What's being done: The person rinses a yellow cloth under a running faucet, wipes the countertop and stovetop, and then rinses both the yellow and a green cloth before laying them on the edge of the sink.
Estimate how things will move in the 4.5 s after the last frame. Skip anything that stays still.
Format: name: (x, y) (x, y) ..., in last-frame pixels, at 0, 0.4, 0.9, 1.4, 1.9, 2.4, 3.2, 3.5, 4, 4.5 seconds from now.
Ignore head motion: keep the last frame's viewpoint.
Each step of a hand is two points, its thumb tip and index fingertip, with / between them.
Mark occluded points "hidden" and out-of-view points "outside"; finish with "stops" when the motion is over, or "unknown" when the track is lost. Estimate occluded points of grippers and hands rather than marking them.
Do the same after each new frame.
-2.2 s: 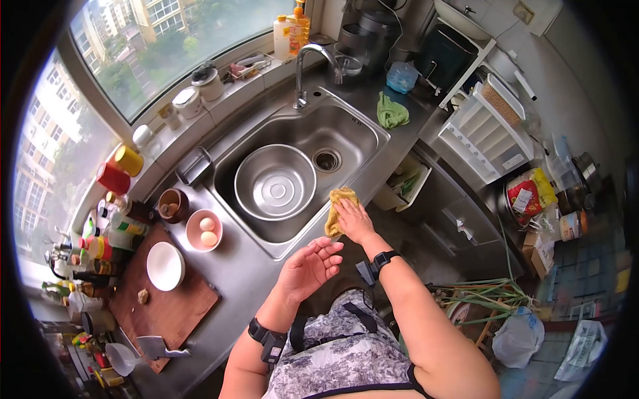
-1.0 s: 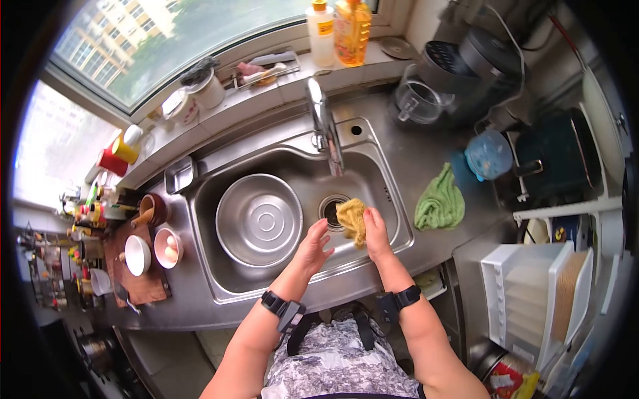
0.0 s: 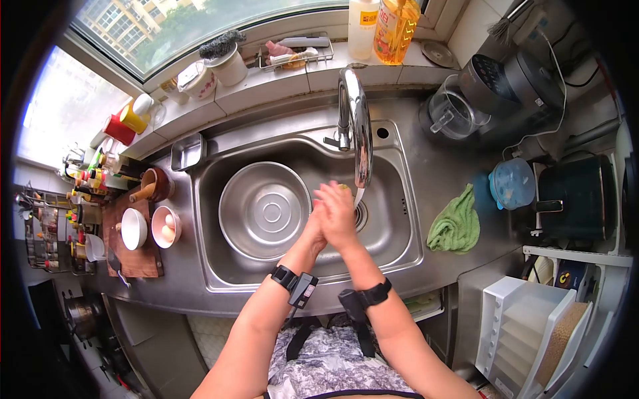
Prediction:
yellow cloth: (342, 190) (346, 211) (344, 216) (344, 187) (355, 207) (352, 210) (345, 214) (354, 209) (356, 213) (341, 212)
left hand: (338, 205)/(337, 195) (335, 194)/(338, 189) (335, 191)/(340, 189) (345, 184)/(354, 181) (344, 188)/(353, 186) (334, 197)/(345, 197) (321, 186)/(337, 196) (348, 221)/(340, 211) (349, 214)/(353, 209) (331, 198)/(348, 200)
right hand: (316, 204)/(319, 191) (366, 203)/(366, 197) (343, 204)/(340, 197) (352, 185)/(348, 179) (350, 187)/(347, 182) (360, 190)/(354, 194) (374, 210)/(376, 202) (375, 209)/(381, 200) (355, 218)/(353, 202) (342, 204)/(350, 197)

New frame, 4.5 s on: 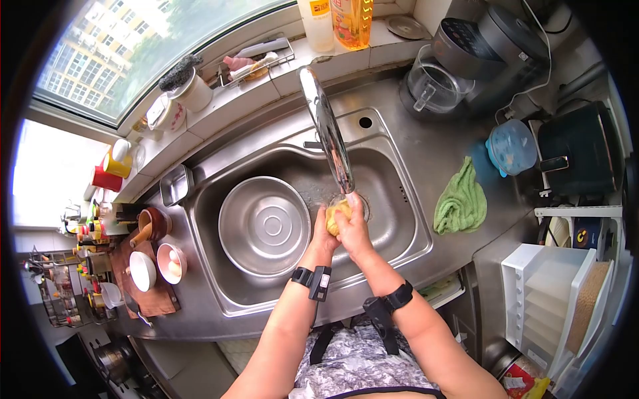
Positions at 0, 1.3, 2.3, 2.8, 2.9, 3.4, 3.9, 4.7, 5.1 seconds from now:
yellow cloth: (337, 214) hidden (350, 209) (349, 207) (347, 211) (351, 206) (359, 202) (356, 218) (358, 238)
left hand: (325, 202)/(343, 200) (329, 194)/(344, 197) (346, 205)/(354, 198) (360, 213)/(361, 210) (354, 209)/(356, 204) (356, 206)/(361, 199) (345, 198)/(363, 194) (353, 220)/(363, 229) (372, 243)/(370, 245)
right hand: (336, 207)/(343, 197) (338, 197)/(347, 200) (359, 195)/(360, 188) (342, 182)/(341, 185) (344, 175)/(346, 175) (310, 155)/(307, 135) (380, 178)/(358, 180) (373, 189)/(355, 191) (339, 214)/(344, 221)

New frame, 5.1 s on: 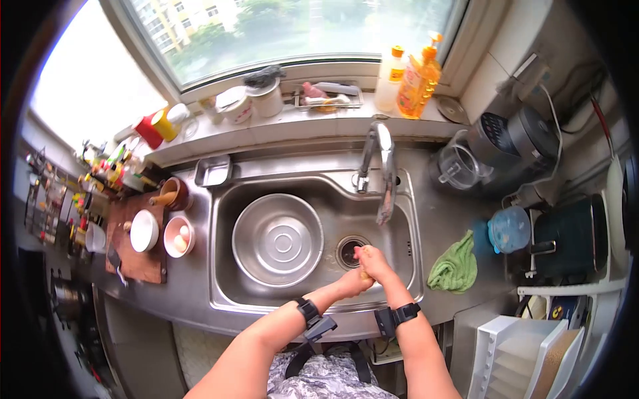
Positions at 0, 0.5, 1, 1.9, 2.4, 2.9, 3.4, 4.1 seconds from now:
yellow cloth: (363, 273) (338, 277) (308, 280) (255, 273) (244, 274) (246, 283) (260, 324) (246, 315)
left hand: (374, 280)/(371, 282) (356, 290)/(351, 286) (280, 279)/(294, 289) (219, 286)/(217, 280) (196, 273)/(194, 267) (196, 284)/(196, 278) (227, 355)/(231, 348) (280, 327)/(285, 319)
right hand: (354, 248)/(356, 255) (357, 259)/(357, 270) (329, 275)/(324, 277) (279, 297)/(274, 294) (284, 277)/(278, 274) (277, 283)/(273, 280) (282, 355)/(279, 351) (389, 284)/(392, 278)

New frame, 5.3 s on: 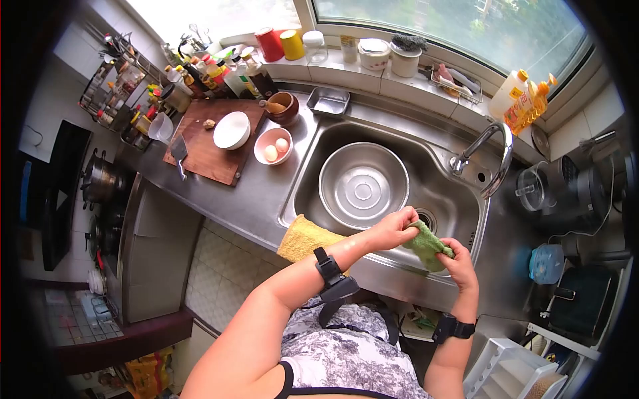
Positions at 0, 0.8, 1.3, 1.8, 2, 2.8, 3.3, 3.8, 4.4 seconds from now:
green cloth: (427, 244) (433, 223) (425, 210) (434, 213) (440, 222) (430, 207) (436, 215) (437, 221) (442, 220)
left hand: (415, 230)/(417, 223) (428, 215)/(427, 215) (433, 203)/(436, 202) (432, 200)/(443, 208) (448, 203)/(451, 209) (437, 206)/(440, 210) (443, 213)/(448, 221) (443, 212)/(444, 213) (439, 212)/(443, 207)
right hand: (436, 254)/(437, 244) (456, 226)/(455, 215) (449, 161)/(468, 157) (450, 218)/(454, 213) (460, 217)/(452, 215) (440, 215)/(442, 209) (443, 212)/(438, 214) (443, 227)/(450, 214) (454, 228)/(461, 226)

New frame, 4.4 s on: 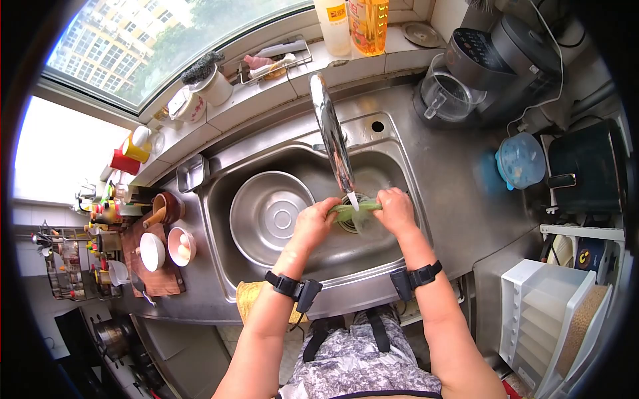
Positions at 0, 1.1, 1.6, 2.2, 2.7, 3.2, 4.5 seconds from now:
green cloth: (355, 209) (349, 227) (358, 218) (362, 219) (356, 212) (359, 212) (360, 236)
chrome faucet handle: (319, 148) (319, 148) (319, 148) (319, 148) (320, 146) hidden (334, 144)
left hand: (337, 214)/(339, 204) (343, 202)/(351, 204) (346, 205)/(359, 210) (363, 214)/(372, 219) (358, 206)/(367, 207) (356, 205)/(367, 206) (358, 231)/(370, 236)
right hand: (374, 209)/(380, 201) (352, 209)/(359, 214) (357, 247)/(345, 237) (357, 188)/(351, 192) (333, 159)/(332, 137) (345, 144)/(341, 131) (360, 207)/(349, 206)

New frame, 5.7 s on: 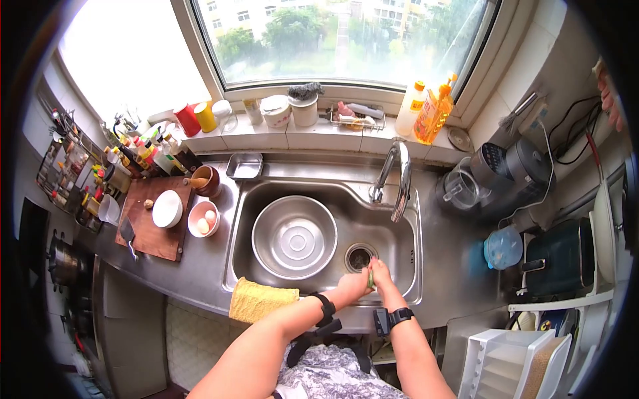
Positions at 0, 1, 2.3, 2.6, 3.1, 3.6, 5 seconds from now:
green cloth: (370, 279) (359, 273) (370, 268) (358, 265) (345, 310) (342, 323) (352, 319)
left hand: (373, 289)/(363, 273) (355, 262)/(361, 263) (336, 262)/(334, 259) (335, 248)/(330, 248) (318, 331)/(316, 324) (319, 350)/(317, 348) (329, 323)/(328, 307)
right hand: (371, 257)/(366, 264) (371, 274)/(373, 267) (400, 262)/(402, 262) (405, 256)/(405, 257) (384, 328)/(384, 327) (347, 321)/(338, 319) (340, 321)/(347, 306)

